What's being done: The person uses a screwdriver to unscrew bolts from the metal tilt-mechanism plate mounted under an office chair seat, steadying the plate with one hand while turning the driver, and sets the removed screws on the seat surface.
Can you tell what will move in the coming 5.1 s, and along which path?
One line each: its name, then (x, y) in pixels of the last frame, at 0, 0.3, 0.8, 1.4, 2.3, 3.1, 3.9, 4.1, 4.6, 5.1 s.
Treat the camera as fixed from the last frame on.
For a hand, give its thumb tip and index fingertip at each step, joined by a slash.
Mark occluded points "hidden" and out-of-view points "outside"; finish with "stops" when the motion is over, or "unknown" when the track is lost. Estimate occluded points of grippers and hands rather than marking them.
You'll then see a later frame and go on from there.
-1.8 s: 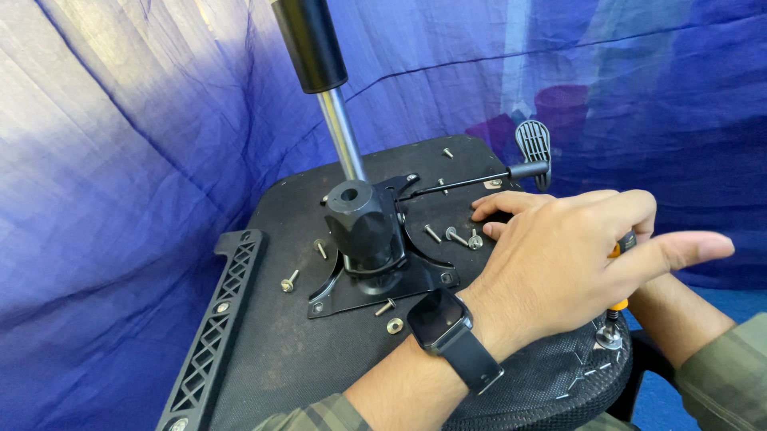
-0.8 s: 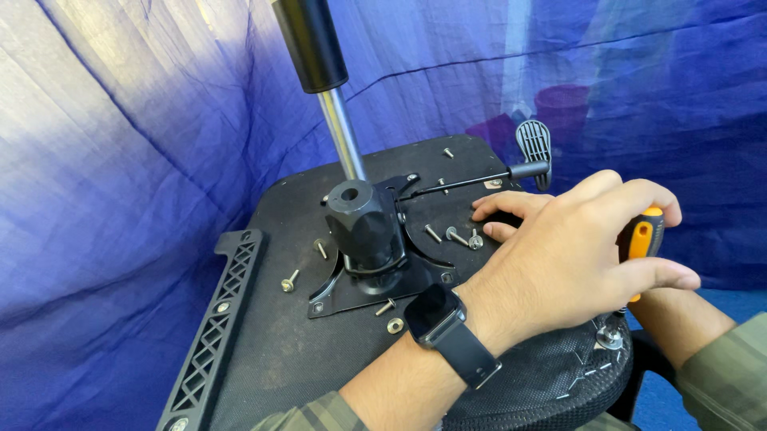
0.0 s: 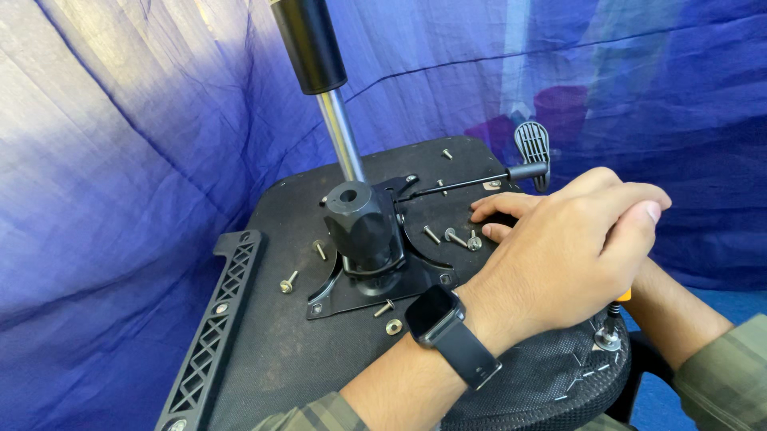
orange and black screwdriver: (622, 293) (631, 263) (639, 285) (618, 300) hidden hidden hidden hidden (631, 247) (628, 260)
left hand: (645, 213)/(654, 216) (688, 244)/(657, 215) (675, 237)/(686, 218) (692, 216)/(654, 225) (668, 232)/(674, 230) (649, 230)/(644, 250) (646, 237)/(632, 261) (651, 227)/(660, 223) (666, 248)/(642, 253) (689, 260)/(645, 233)
right hand: (485, 233)/(476, 218) (482, 233)/(475, 216) (484, 232)/(477, 218) (491, 235)/(474, 214) (484, 232)/(477, 211) (521, 217)/(480, 207) (501, 228)/(472, 210) (502, 227)/(473, 210) (494, 232)/(476, 213) (492, 242)/(470, 222)

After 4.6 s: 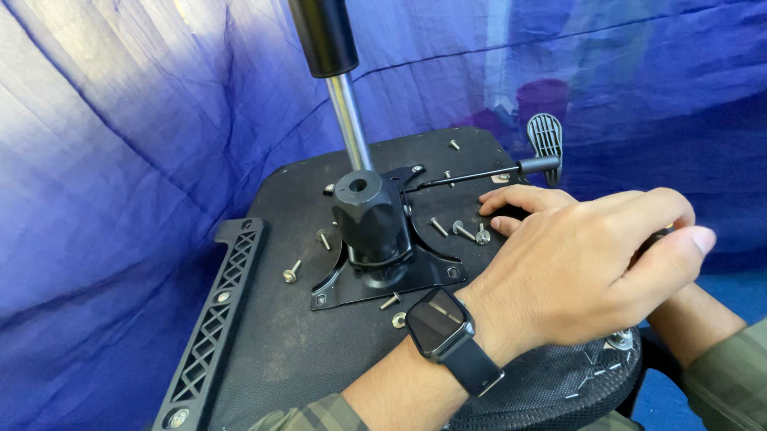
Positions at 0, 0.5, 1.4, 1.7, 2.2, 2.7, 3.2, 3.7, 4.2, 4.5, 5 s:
orange and black screwdriver: (651, 245) (645, 258) (649, 266) (641, 255) (637, 292) (645, 305) (622, 279) (624, 279) (632, 287) (614, 251) hidden
left hand: (689, 246)/(661, 252) (712, 260)/(664, 231) (657, 230)/(669, 196) (687, 248)/(659, 216) (659, 229)/(661, 228) (684, 245)/(671, 251) (650, 241)/(600, 269) (686, 238)/(625, 248) (689, 236)/(639, 247) (658, 234)/(656, 222) (651, 238)/(637, 246)
right hand: (504, 227)/(486, 207) (503, 237)/(480, 217) (507, 224)/(481, 205) (500, 227)/(480, 206) (515, 218)/(484, 200) (498, 225)/(486, 204) (501, 231)/(484, 209) (504, 229)/(484, 212) (541, 225)/(497, 219) (499, 218)/(484, 206) (499, 231)/(487, 215)

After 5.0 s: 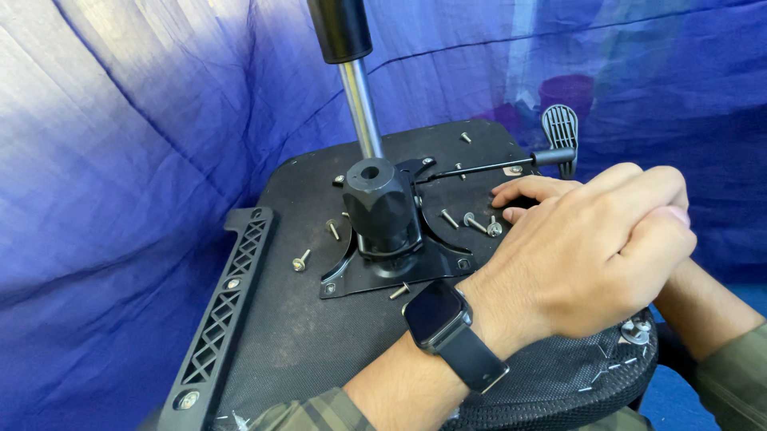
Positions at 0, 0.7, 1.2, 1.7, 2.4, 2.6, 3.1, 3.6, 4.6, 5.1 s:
orange and black screwdriver: hidden hidden hidden (642, 283) (662, 248) (652, 256) hidden hidden (642, 289) (667, 244)
silver bolt with washer: (636, 330) (631, 331) (627, 332) (628, 336) (625, 342) (620, 339) stops
left hand: (670, 226)/(654, 235) (681, 235)/(663, 208) (689, 220)/(645, 253) (701, 241)/(628, 258) (720, 242)/(670, 238) (741, 268)/(672, 227) (698, 215)/(678, 232) (685, 225)/(634, 251) (692, 230)/(638, 253) (687, 258)/(676, 216)
right hand: (508, 222)/(497, 207) (503, 220)/(494, 198) (511, 223)/(495, 207) (530, 210)/(499, 205) (501, 220)/(498, 196) (507, 224)/(503, 200) (500, 225)/(496, 207) (515, 220)/(493, 207) (523, 219)/(491, 208) (497, 222)/(493, 204)

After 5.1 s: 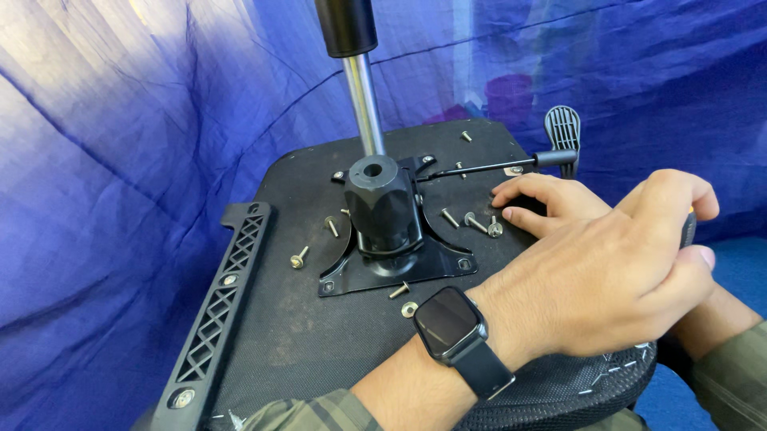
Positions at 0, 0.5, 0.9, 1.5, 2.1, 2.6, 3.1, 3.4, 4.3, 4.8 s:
orange and black screwdriver: (683, 239) (664, 290) (657, 298) (650, 271) (659, 246) (646, 262) (699, 229) (698, 231) (694, 237) (700, 231)
left hand: (705, 253)/(691, 212) (724, 210)/(681, 223) (723, 233)/(658, 242) (668, 223)/(645, 219) (698, 237)/(666, 220) (747, 267)/(650, 216) (749, 241)/(699, 211) (745, 237)/(696, 241) (766, 242)/(732, 224) (734, 232)/(718, 213)
right hand: (502, 219)/(497, 202) (506, 217)/(497, 200) (509, 221)/(498, 205) (561, 199)/(509, 205) (507, 215)/(497, 202) (513, 224)/(500, 209) (498, 218)/(496, 201) stops

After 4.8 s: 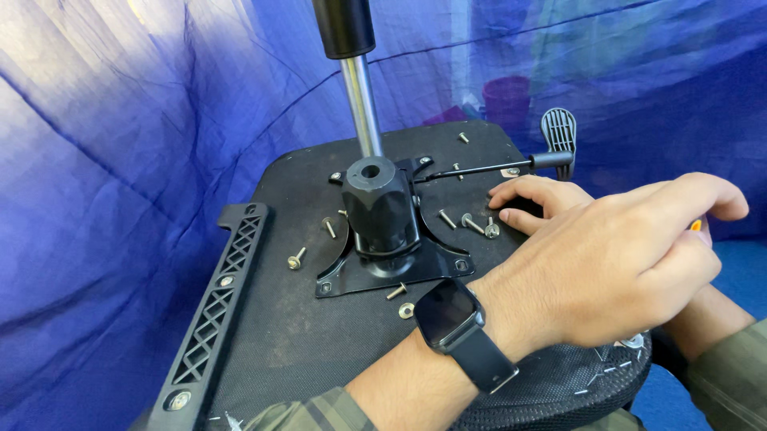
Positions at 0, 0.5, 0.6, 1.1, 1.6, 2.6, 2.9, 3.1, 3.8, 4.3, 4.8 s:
orange and black screwdriver: (693, 233) (652, 299) (644, 312) hidden hidden hidden (674, 247) (688, 231) hidden hidden (699, 237)
left hand: (726, 234)/(711, 216) (726, 228)/(677, 234) (723, 212)/(698, 227) (717, 220)/(667, 239) (729, 221)/(675, 241) (722, 229)/(690, 232) outside/(689, 226) (738, 247)/(683, 244) (742, 230)/(702, 234) (759, 251)/(713, 229) (751, 238)/(696, 236)
right hand: (498, 221)/(499, 204) (502, 223)/(496, 204) (500, 224)/(497, 207) (508, 224)/(498, 207) (516, 212)/(491, 205) (499, 222)/(498, 206) stops

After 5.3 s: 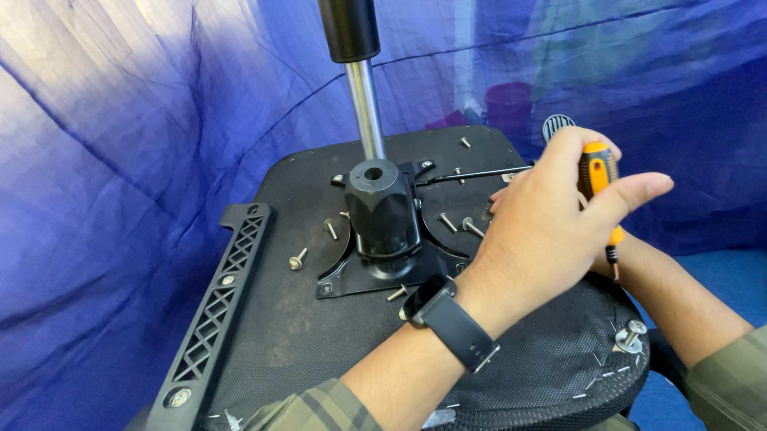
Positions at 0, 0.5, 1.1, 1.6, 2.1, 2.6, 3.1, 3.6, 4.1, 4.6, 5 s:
orange and black screwdriver: (603, 204) (552, 206) (550, 205) (549, 206) (548, 207) (548, 208) (547, 209) (547, 209) (548, 210) (565, 203) (699, 222)
left hand: (658, 192)/(600, 167) (566, 189)/(527, 139) (643, 374)/(621, 337) (640, 350)/(602, 341) (631, 348)/(632, 335) (625, 349)/(641, 334) (624, 339)/(631, 330) (641, 340)/(633, 325) (627, 354)/(660, 333) (641, 355)/(646, 337) (639, 357)/(631, 335)
right hand: (511, 214)/(504, 201) (547, 164)/(544, 217) (544, 166)/(514, 205) (537, 170)/(513, 210) (536, 172)/(512, 210) (532, 176)/(510, 209) (531, 178)/(511, 209) (530, 181)/(511, 211) (529, 181)/(509, 209) (563, 166)/(542, 177) (684, 201)/(677, 170)

